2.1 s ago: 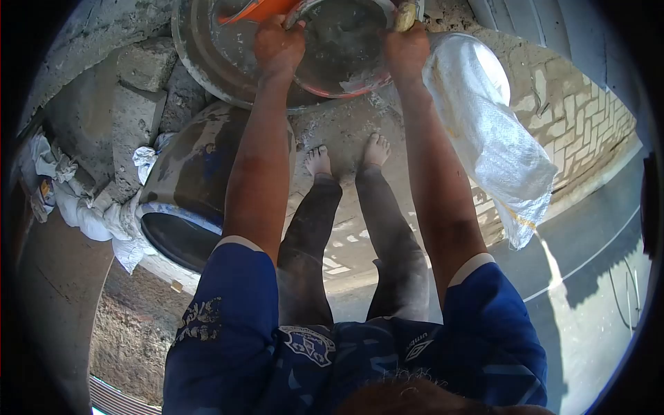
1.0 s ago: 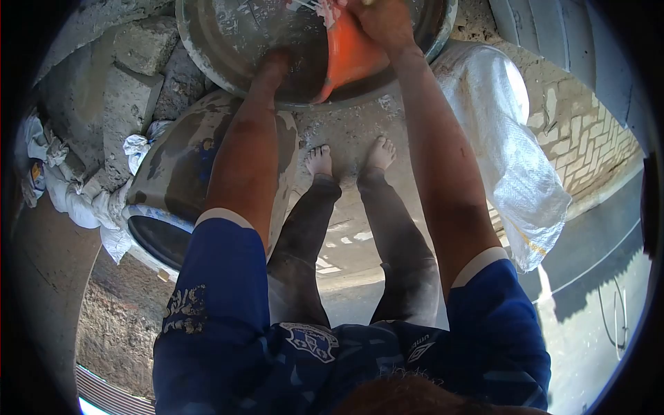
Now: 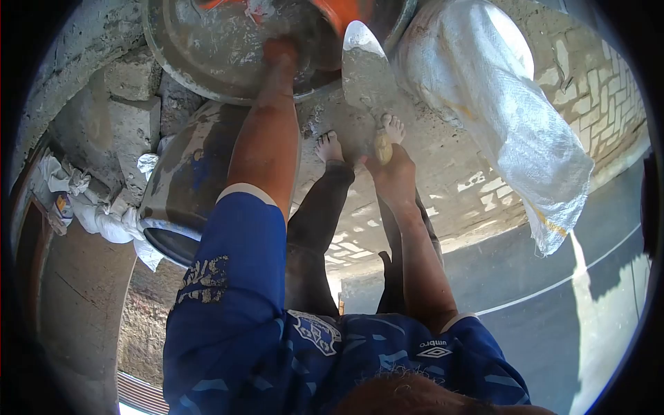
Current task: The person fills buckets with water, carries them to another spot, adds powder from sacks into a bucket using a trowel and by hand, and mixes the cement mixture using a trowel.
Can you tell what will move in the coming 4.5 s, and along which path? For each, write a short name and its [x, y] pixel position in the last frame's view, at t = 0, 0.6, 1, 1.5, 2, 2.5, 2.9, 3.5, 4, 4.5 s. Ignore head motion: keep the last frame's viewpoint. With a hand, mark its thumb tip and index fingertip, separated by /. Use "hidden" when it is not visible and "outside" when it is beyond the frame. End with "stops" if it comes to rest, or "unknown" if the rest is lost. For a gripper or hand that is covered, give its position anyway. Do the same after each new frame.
orange plastic bucket with wire handle: [330, 15] [322, 32] [308, 49] [289, 69] [299, 63] [294, 64] [300, 61] [292, 53] stops
metal trowel with wooden handle: [371, 91] [396, 88] hidden hidden hidden [284, 123] [301, 105] [270, 98] [274, 108] [344, 29]
left hand: [293, 38]/[274, 38] [269, 7]/[252, 18] [265, 11]/[252, 15] [253, 41]/[230, 46] [238, 41]/[236, 47] [219, 46]/[233, 62] [222, 45]/[245, 57] [214, 60]/[240, 59] [216, 56]/[240, 63] [234, 46]/[229, 42]
right hand: [368, 158]/[384, 154] [407, 165]/[425, 145] [396, 35]/[400, 32] [360, 60]/[362, 57] [378, 60]/[379, 53] [286, 145]/[285, 143] [324, 138]/[327, 134] [288, 129]/[288, 127] [280, 148]/[286, 142] [367, 66]/[373, 65]

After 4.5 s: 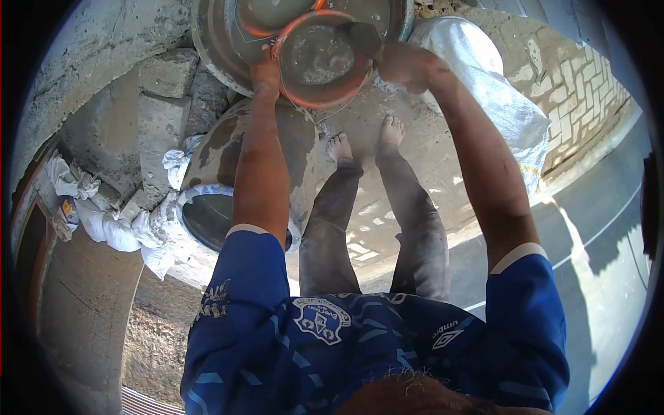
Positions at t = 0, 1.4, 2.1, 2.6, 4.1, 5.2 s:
orange plastic bucket with wire handle: [323, 59] [326, 48] [329, 44] [339, 37] [347, 22] [325, 60]
metal trowel with wooden handle: [369, 45] [353, 58] [399, 92] [397, 83] [408, 77] [453, 88]
left hand: [276, 53]/[269, 50] [289, 25]/[283, 24] [276, 39]/[280, 46] [307, 39]/[297, 33] [328, 36]/[314, 35] [268, 65]/[261, 50]
right hand: [386, 69]/[388, 69] [378, 79]/[378, 73] [366, 137]/[377, 133] [371, 124]/[384, 121] [387, 119]/[399, 117] [420, 149]/[433, 141]

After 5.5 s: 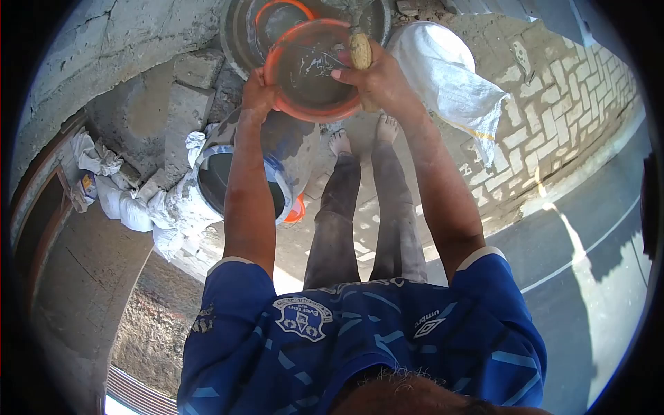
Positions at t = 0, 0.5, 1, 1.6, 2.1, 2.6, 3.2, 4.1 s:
orange plastic bucket with wire handle: [314, 71] [349, 106] [361, 128] [391, 140] [385, 134] [375, 130] [376, 123] [408, 133]
orange plastic bucket with wire handle: [283, 19] [300, 35] [313, 34] [292, 26] [300, 43] [289, 24] [289, 36] [292, 39]
metal trowel with wooden handle: [365, 33] [332, 90] [367, 114] [392, 118] [389, 120] [379, 127] [393, 116] [408, 115]
left hand: [280, 85]/[273, 72] [284, 56]/[271, 56] [289, 20]/[279, 14] [261, 30]/[254, 26] [298, 67]/[301, 70] [277, 41]/[276, 44] [317, 57]/[319, 56] [281, 49]/[273, 47]
right hand: [342, 73]/[353, 53] [334, 173]/[341, 158] [361, 185]/[370, 175] [378, 202]/[386, 187] [378, 190]/[387, 180] [374, 188]/[379, 168] [378, 176]/[386, 168] [394, 193]/[398, 174]

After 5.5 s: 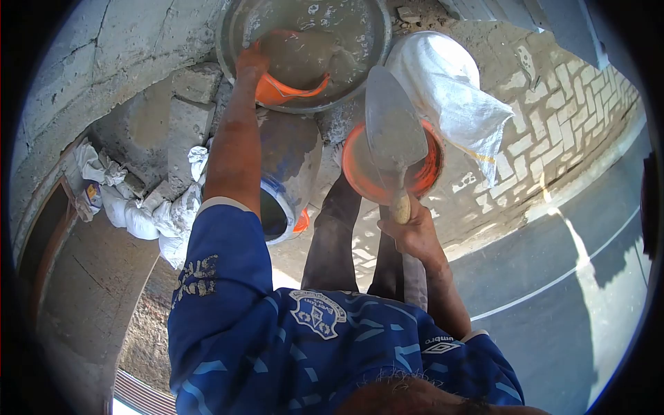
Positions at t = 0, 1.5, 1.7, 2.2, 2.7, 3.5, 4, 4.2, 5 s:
orange plastic bucket with wire handle: [392, 161] outside [392, 406] [439, 361] [401, 351] [282, 373] [238, 342] [219, 339] [164, 323]
orange plastic bucket with wire handle: [293, 71] [160, 330] [189, 359] [278, 378] [333, 374] [324, 365] [312, 353] [297, 347] [181, 316]
metal trowel with wooden handle: [397, 142] outside outside [481, 394] [414, 373] [259, 388] [211, 348] [198, 349] [158, 354]
left hand: [263, 51]/[257, 46] [169, 339]/[169, 336] [201, 364]/[200, 359] [297, 385]/[298, 384] [348, 379]/[350, 380] [337, 372]/[339, 370] [324, 362]/[326, 360] [308, 356]/[309, 355] [190, 327]/[192, 325]
right hand: [382, 224]/[386, 200] outside outside [460, 379]/[462, 373] [397, 362]/[399, 360] [267, 380]/[268, 380] [219, 345]/[218, 342] [204, 344]/[204, 342] [154, 343]/[156, 344]

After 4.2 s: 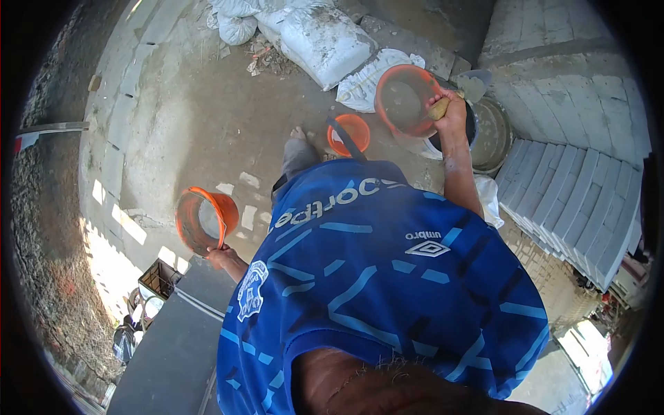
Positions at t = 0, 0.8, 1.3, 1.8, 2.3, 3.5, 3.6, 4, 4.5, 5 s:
orange plastic bucket with wire handle: [409, 101] [454, 52] [455, 42] outside outside hidden hidden hidden hidden hidden
orange plastic bucket with wire handle: [206, 220] outside outside outside hidden hidden hidden hidden hidden hidden
metal trowel with wooden handle: [463, 91] [505, 61] [504, 35] outside hidden hidden hidden hidden hidden hidden
left hand: [206, 248]/[212, 246] [187, 9]/[193, 13] outside outside outside unknown
right hand: [440, 89]/[442, 90] [496, 52]/[494, 53] [492, 30]/[492, 32] outside unknown

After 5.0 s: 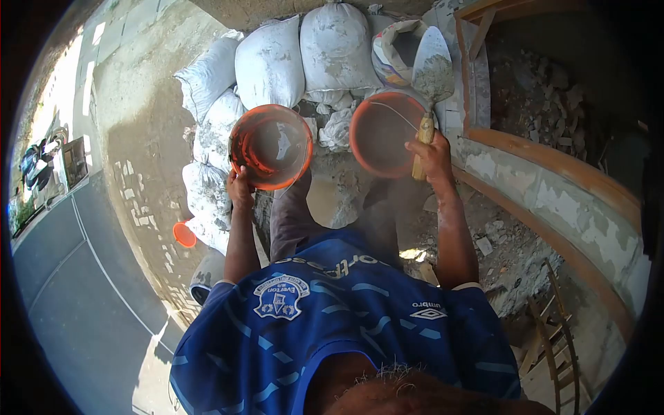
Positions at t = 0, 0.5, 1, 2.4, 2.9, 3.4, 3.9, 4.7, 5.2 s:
orange plastic bucket with wire handle: [390, 134] [340, 36] [350, 28] stops
orange plastic bucket with wire handle: [271, 147] [287, 148] [268, 110] [264, 59] stops
metal trowel with wooden handle: [431, 91] [355, 14] [326, 11] [391, 136] [410, 170] [454, 156] [464, 120] [422, 46] hidden
left hand: [243, 166]/[246, 168] [269, 169]/[270, 169] [248, 129]/[250, 129] [255, 73]/[259, 77] [308, 158]/[291, 153] [380, 244]/[370, 250] [408, 239]/[393, 255] [337, 169]/[306, 157] [329, 148]/[304, 137]
right hand: [410, 141]/[416, 134] [348, 28]/[347, 19] [335, 42]/[337, 35] [391, 158]/[395, 164] [414, 193]/[419, 190] [459, 187]/[459, 182] [466, 154]/[470, 144] [423, 57]/[422, 58] [410, 55]/[413, 56]

